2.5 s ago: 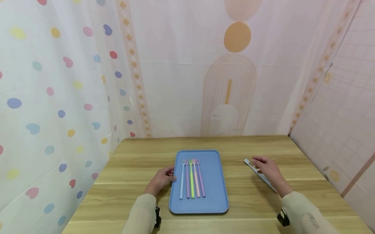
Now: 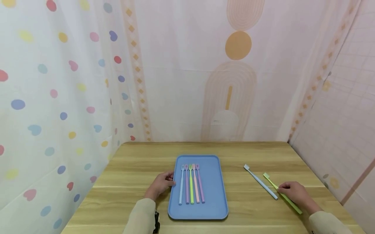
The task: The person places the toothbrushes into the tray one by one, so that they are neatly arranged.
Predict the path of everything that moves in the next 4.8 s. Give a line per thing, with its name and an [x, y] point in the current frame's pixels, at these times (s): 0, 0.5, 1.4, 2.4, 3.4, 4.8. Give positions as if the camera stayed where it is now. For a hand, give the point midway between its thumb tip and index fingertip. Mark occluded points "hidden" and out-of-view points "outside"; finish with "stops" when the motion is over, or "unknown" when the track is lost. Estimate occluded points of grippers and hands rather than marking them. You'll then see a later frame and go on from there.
lime green toothbrush: [282, 193] [284, 190] [274, 179] [255, 171] [214, 174] [205, 182]
right hand: [268, 187] [271, 183] [262, 174] [244, 167] [204, 170] [196, 178]

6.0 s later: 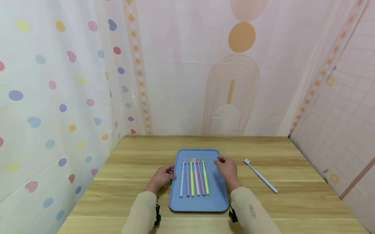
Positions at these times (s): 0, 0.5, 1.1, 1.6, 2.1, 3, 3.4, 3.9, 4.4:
light blue toothbrush: [261, 175] [261, 175] [261, 175] [261, 175] [261, 176] [260, 176] [260, 174] [256, 168] [246, 166]
right hand: [207, 159] [223, 160] [242, 160] [251, 166] [252, 171] [250, 173] [250, 171] [247, 167] [236, 163]

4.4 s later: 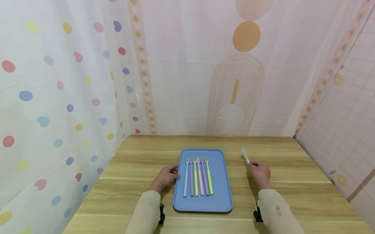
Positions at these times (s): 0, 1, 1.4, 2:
light blue toothbrush: [251, 166] [226, 169] [219, 171] hidden
right hand: [240, 164] [215, 165] [209, 168] unknown

